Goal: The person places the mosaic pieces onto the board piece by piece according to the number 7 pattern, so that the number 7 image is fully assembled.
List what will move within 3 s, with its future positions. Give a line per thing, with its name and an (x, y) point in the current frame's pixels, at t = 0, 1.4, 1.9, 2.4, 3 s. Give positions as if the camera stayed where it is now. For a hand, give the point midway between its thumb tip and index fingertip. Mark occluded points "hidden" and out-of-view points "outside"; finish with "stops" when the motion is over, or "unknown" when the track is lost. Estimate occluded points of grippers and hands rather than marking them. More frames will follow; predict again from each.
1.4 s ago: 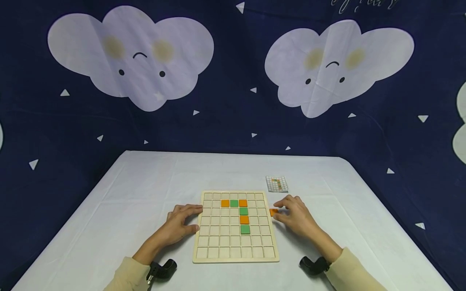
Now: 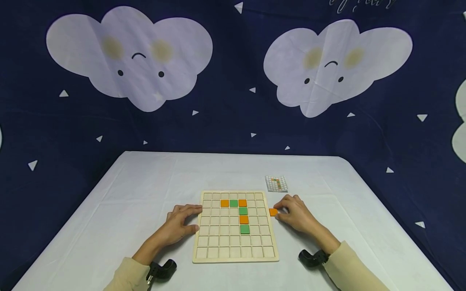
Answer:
orange square mosaic tile: (274, 213) (271, 212) (264, 219) (255, 229) (247, 238)
right hand: (277, 213) (275, 213) (268, 221) (258, 230) (250, 239)

